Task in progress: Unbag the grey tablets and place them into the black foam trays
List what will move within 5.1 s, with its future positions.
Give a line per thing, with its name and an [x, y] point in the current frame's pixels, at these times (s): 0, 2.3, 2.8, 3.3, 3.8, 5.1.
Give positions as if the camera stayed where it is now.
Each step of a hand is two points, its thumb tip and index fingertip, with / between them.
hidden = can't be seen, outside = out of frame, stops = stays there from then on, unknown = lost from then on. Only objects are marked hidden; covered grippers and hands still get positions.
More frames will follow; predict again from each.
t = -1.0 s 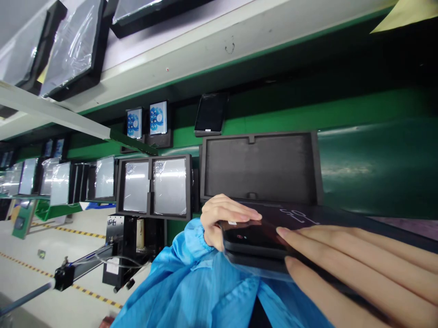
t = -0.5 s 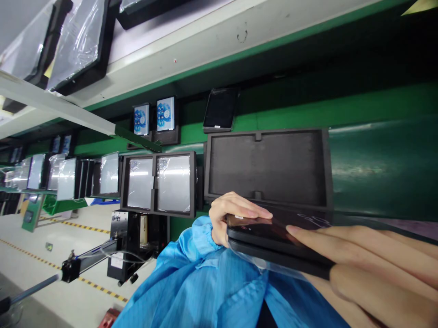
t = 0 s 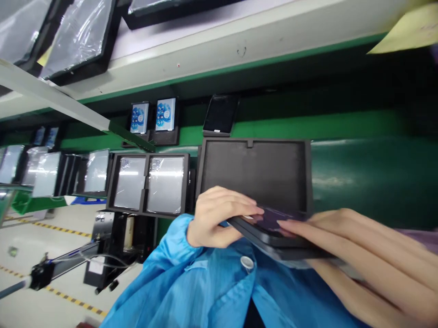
grey tablet with pink wallpaper: [274, 228] [298, 211] [303, 211] [308, 187] [235, 166] [248, 178]
grey tablet with pink wallpaper: [274, 250] [298, 225] [304, 225] [308, 213] [306, 104] [369, 119]
left hand: [257, 236]/[257, 218] [218, 222]/[224, 207] [234, 222]/[239, 214] [197, 174]/[217, 169] [208, 167]/[197, 152] [220, 173]/[208, 151]
right hand: [300, 240]/[286, 230] [339, 209]/[362, 202] [345, 205]/[362, 205] unknown

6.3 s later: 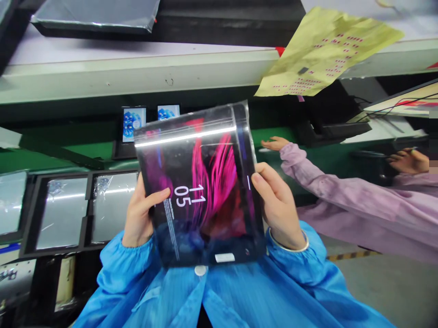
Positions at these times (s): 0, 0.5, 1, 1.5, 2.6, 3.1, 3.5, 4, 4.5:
grey tablet with pink wallpaper: [195, 190] [174, 183] [181, 182] [206, 182] [271, 180] stops
grey tablet with pink wallpaper: [248, 169] [226, 182] [223, 181] [246, 180] [308, 177] stops
black foam tray: [166, 198] [166, 198] [205, 179] [230, 182] [289, 181] stops
black foam tray: [127, 146] [127, 146] [127, 146] [127, 146] [177, 128] [177, 135] [185, 136] [196, 166] [124, 207]
bagged grey tablet with blue wallpaper: [133, 124] [133, 124] [133, 124] [133, 124] [133, 124] [156, 126] [162, 124] [173, 158] [170, 158]
bagged grey tablet with blue wallpaper: [168, 112] [168, 112] [168, 112] [168, 112] [168, 112] [191, 117] [203, 110] [217, 147] [213, 145]
left hand: [172, 187]/[159, 162] [167, 175]/[163, 169] [161, 186]/[154, 178] [188, 188]/[180, 188] [186, 143]/[182, 142] [146, 142]/[142, 143] [149, 155]/[147, 161] [160, 198]/[160, 202] [198, 172]/[186, 155]
right hand: [251, 173]/[245, 180] [240, 173]/[241, 172] [241, 180]/[247, 175] [264, 181]/[267, 179] [240, 157]/[242, 155] unknown

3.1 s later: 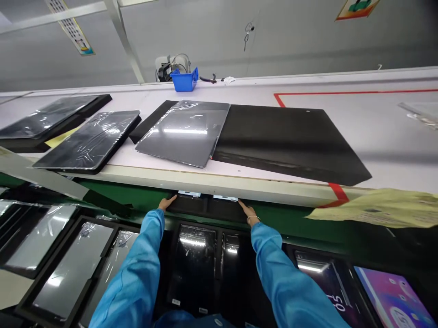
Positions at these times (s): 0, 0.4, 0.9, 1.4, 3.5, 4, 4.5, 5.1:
black foam tray: [207, 206] [217, 225] [226, 285] [230, 322] stops
bagged grey tablet with blue wallpaper: [190, 194] [196, 204] [200, 259] [199, 286] hidden outside outside outside
bagged grey tablet with blue wallpaper: [225, 198] [242, 210] [257, 281] outside hidden hidden hidden hidden
left hand: [176, 197]/[172, 196] [174, 217]/[171, 221] [171, 280]/[169, 281] [221, 255]/[212, 229] outside/[170, 315] outside outside outside/[189, 311]

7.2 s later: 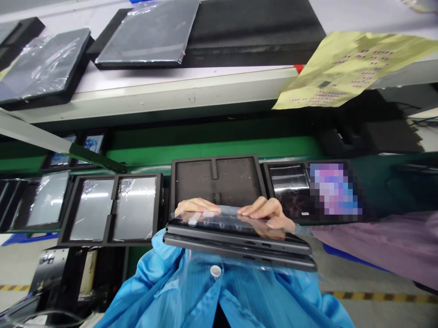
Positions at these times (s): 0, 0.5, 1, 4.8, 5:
bagged grey tablet with blue wallpaper: [236, 230] [240, 236] [240, 240] [199, 241] [204, 224]
bagged grey tablet with blue wallpaper: [238, 253] [243, 263] [244, 270] [198, 258] [205, 234]

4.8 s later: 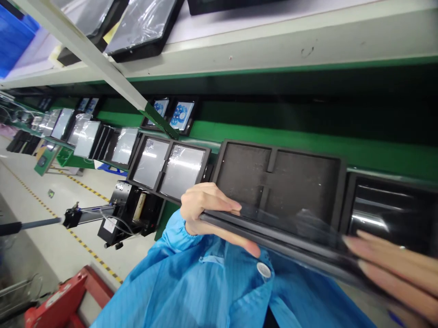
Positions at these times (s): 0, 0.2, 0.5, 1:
bagged grey tablet with blue wallpaper: [287, 230] [278, 212] [289, 209] [311, 232]
bagged grey tablet with blue wallpaper: [284, 248] [278, 222] [288, 219] [311, 249]
left hand: [273, 272]/[231, 207] [293, 242]/[260, 207] [314, 240]/[285, 201] [267, 235]/[263, 211]

